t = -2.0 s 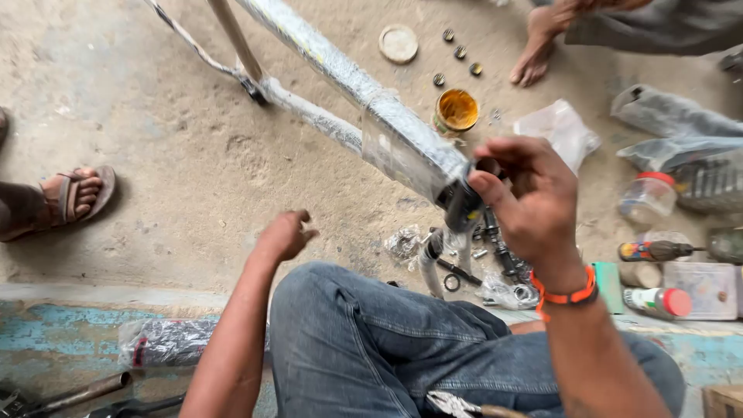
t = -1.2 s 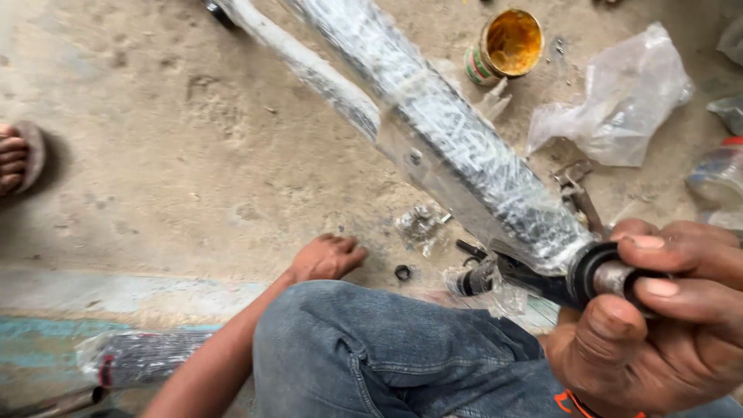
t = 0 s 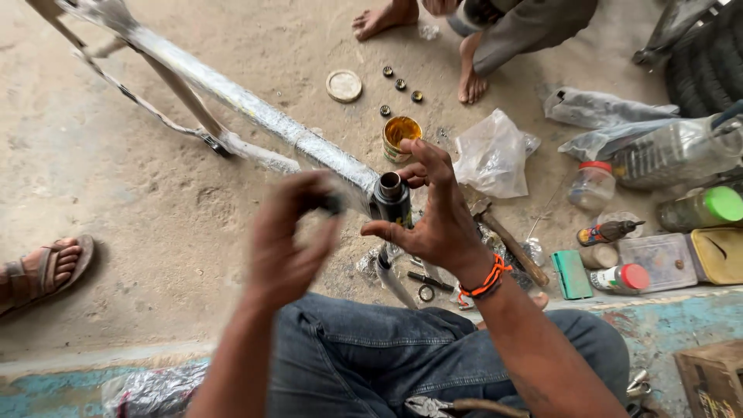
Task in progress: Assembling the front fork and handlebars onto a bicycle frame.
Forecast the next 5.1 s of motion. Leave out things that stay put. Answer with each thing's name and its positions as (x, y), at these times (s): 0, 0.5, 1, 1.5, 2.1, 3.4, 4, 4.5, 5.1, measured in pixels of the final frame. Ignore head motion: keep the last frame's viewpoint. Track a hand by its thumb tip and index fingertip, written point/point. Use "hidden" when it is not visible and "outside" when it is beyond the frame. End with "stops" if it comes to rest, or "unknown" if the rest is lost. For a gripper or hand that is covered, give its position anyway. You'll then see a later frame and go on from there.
black threaded headset ring: (330, 203) (394, 187) (391, 183) (388, 178) (389, 177) (387, 190) hidden hidden hidden
plastic-wrapped bicycle front fork: (395, 261) (395, 261) (401, 258) (405, 258) (403, 252) (404, 253) (408, 241) (427, 245) (407, 256)
plastic-wrapped bicycle frame: (244, 110) (244, 110) (231, 107) (228, 102) (225, 100) (231, 104) (248, 93) (251, 92) (218, 105)
left hand: (337, 215)/(330, 180) (384, 210)/(351, 174) (419, 251)/(391, 229) (418, 240)/(404, 229) (418, 241)/(404, 231) (417, 245)/(406, 231) (370, 220)/(369, 207) (394, 224)/(390, 201) (408, 258)/(395, 232)
right hand: (368, 239)/(419, 147) (389, 211)/(391, 184) (385, 196)/(392, 179) (379, 207)/(396, 180) (377, 209)/(392, 184) (382, 210)/(387, 196) (318, 201)/(326, 192) (340, 206)/(343, 205) (238, 293)/(254, 292)

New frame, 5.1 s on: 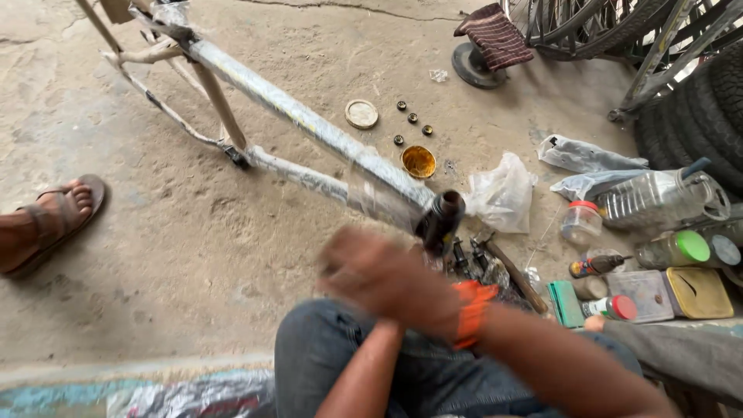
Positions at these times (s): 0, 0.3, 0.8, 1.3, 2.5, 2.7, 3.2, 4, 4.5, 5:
right hand: (322, 282)/(334, 283) (460, 225)/(469, 209) (456, 216)/(441, 200) (454, 223)/(448, 206) (455, 221)/(450, 206) (458, 222)/(456, 209) (438, 223)/(461, 198) (454, 223)/(453, 199) stops

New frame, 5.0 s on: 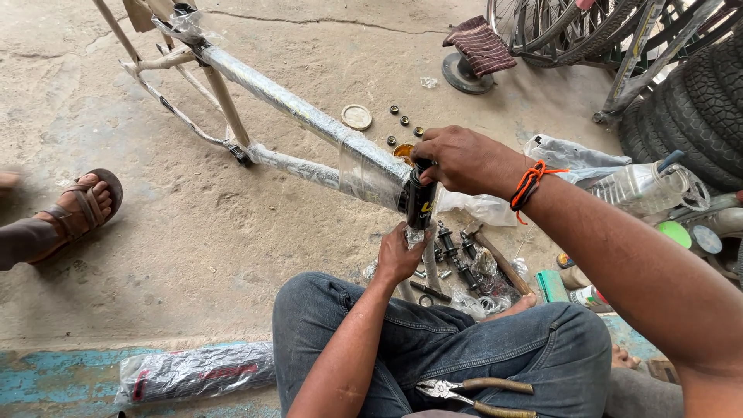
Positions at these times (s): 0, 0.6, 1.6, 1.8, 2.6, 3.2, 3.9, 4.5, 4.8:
plastic-wrapped bicycle frame: (276, 104) (279, 107) (293, 126) (291, 126) (290, 122) (274, 110) (277, 107) (273, 102) (273, 102)
left hand: (428, 238)/(414, 225) (429, 234)/(416, 228) (425, 235)/(412, 231) (424, 235)/(410, 232) (423, 233)/(408, 230) (425, 232)/(413, 228) (427, 237)/(401, 221) (432, 163)/(423, 150) (423, 164)/(417, 146)
right hand: (421, 183)/(422, 164) (423, 186)/(417, 165) (404, 184)/(406, 164) (412, 183)/(408, 170) (402, 183)/(406, 162) (415, 180)/(412, 156) (407, 166)/(424, 155) (414, 156)/(426, 152) (406, 165)/(427, 135)

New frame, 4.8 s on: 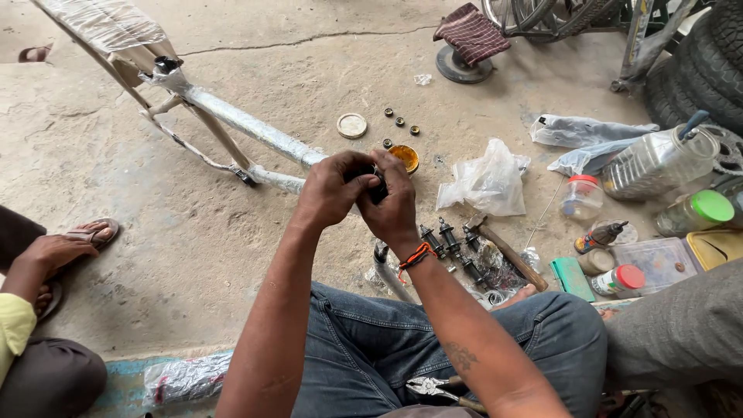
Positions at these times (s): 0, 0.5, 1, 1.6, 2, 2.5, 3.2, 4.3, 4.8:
left hand: (375, 178)/(371, 162) (378, 176)/(371, 162) (382, 179)/(370, 164) (371, 181)/(358, 165) (385, 191)/(350, 157) (386, 190)/(345, 159) (403, 222)/(338, 209) (404, 240)/(399, 234) (407, 244)/(398, 238)
right hand: (359, 182)/(374, 152) (359, 174)/(375, 163) (368, 171)/(377, 167) (381, 198)/(364, 163) (370, 185)/(369, 172) (352, 185)/(359, 149) (377, 190)/(362, 183) (363, 183)/(385, 181) (351, 216)/(365, 184)

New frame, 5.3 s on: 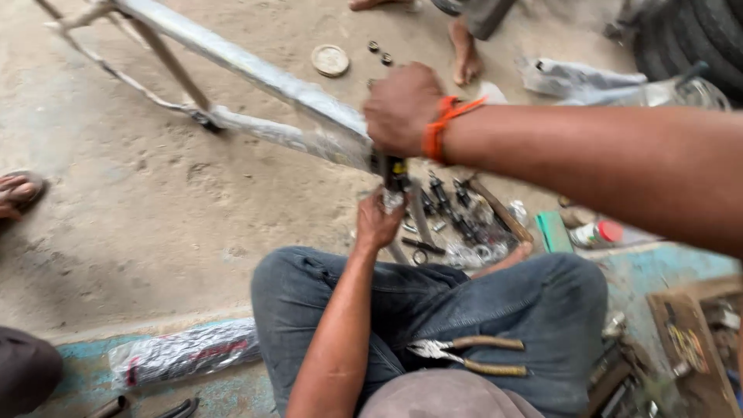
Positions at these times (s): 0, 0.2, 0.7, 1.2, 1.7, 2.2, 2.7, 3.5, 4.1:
large flat steel wrench: hidden hidden hidden hidden outside (567, 129) (423, 80) (411, 77) (440, 96)
plastic-wrapped bicycle front fork: (399, 209) (385, 211) (368, 188) (383, 190) (372, 192) (390, 206) stops
plastic-wrapped bicycle frame: (238, 67) (234, 78) (312, 144) (311, 143) (310, 142) (223, 65) stops
left hand: (411, 196)/(398, 188) (399, 202)/(375, 202) (388, 191)/(366, 182) (401, 195)/(396, 191) (390, 192)/(356, 182) (398, 199)/(390, 194) stops
right hand: (379, 135)/(397, 128) (388, 151)/(430, 100) (625, 384)/(629, 382) (645, 414)/outside (729, 398)/outside (610, 102)/(559, 111) (443, 31)/(423, 65) (422, 30)/(404, 66) (469, 56)/(436, 83)

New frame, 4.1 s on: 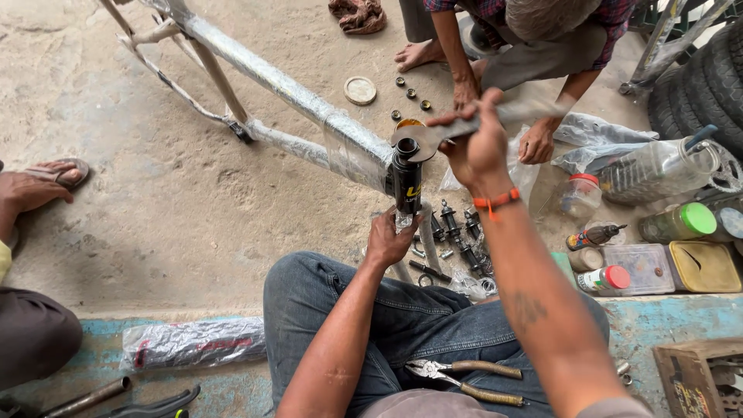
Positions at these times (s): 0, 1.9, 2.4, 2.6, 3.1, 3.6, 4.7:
large flat steel wrench: (470, 125) (476, 107) (470, 120) (460, 116) (450, 118) (440, 119) (451, 268)
left hand: (422, 219)/(412, 215) (423, 225)/(417, 220) (426, 223)/(420, 218) (426, 223)/(419, 219) (425, 226)/(414, 222) (423, 225)/(416, 220) (413, 233)/(407, 219)
right hand: (499, 94)/(468, 114) (490, 76)/(480, 76) (510, 93)/(506, 92) (483, 93)/(482, 88) (461, 96)/(463, 90) (449, 93)/(448, 88) (419, 236)/(424, 222)

